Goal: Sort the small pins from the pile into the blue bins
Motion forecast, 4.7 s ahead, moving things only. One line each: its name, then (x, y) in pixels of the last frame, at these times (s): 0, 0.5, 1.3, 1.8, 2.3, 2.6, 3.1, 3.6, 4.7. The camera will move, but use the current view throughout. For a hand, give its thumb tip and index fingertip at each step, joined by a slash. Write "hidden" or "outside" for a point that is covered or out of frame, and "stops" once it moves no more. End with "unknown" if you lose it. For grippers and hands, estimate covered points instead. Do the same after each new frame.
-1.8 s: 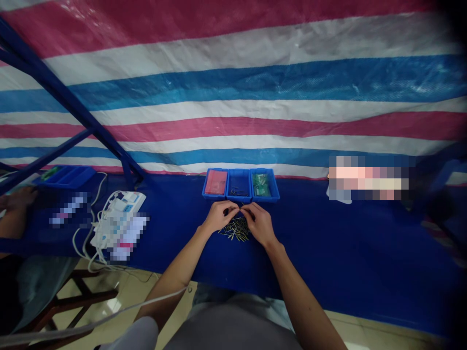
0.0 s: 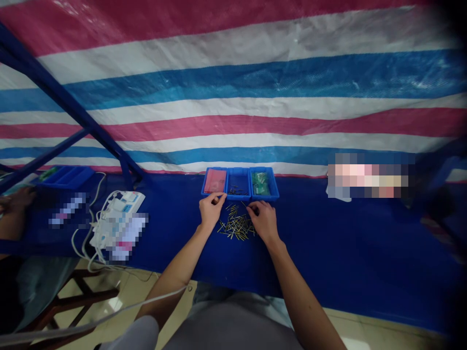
left hand: (225, 195)/(224, 196) (227, 196)/(227, 195) (233, 201)/(234, 199) (234, 203)/(235, 202) (238, 208)/(238, 205) (237, 208)/(239, 206) (238, 209)/(240, 206) (238, 210)/(238, 210) (238, 209)/(238, 211)

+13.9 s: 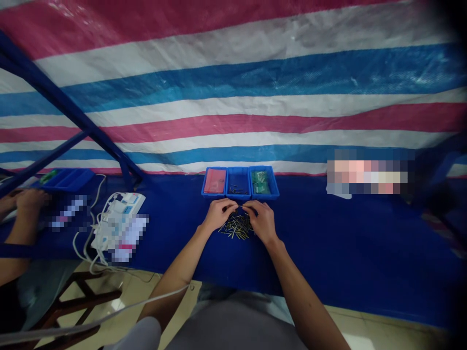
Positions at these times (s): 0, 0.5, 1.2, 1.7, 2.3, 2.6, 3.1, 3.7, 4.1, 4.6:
small metal pin: (240, 206) (227, 193) (228, 193) hidden hidden hidden hidden hidden hidden hidden
small metal pin: hidden hidden hidden hidden hidden hidden (257, 218) (257, 215) (242, 205) (236, 206)
left hand: (237, 206)/(238, 208) (225, 195)/(225, 193) (226, 195)/(226, 192) (230, 198)/(230, 195) (234, 203)/(236, 202) (234, 202)/(235, 201) (234, 202)/(235, 201) (234, 202)/(236, 201) (238, 207)/(239, 204) (236, 208)/(238, 206)
right hand: (245, 206)/(242, 208) (245, 208)/(245, 212) (245, 210)/(243, 213) (248, 206)/(245, 208) (260, 215)/(255, 213) (261, 221)/(257, 217) (260, 218)/(257, 220) (260, 214)/(260, 216) (248, 206)/(246, 207) (238, 207)/(234, 207)

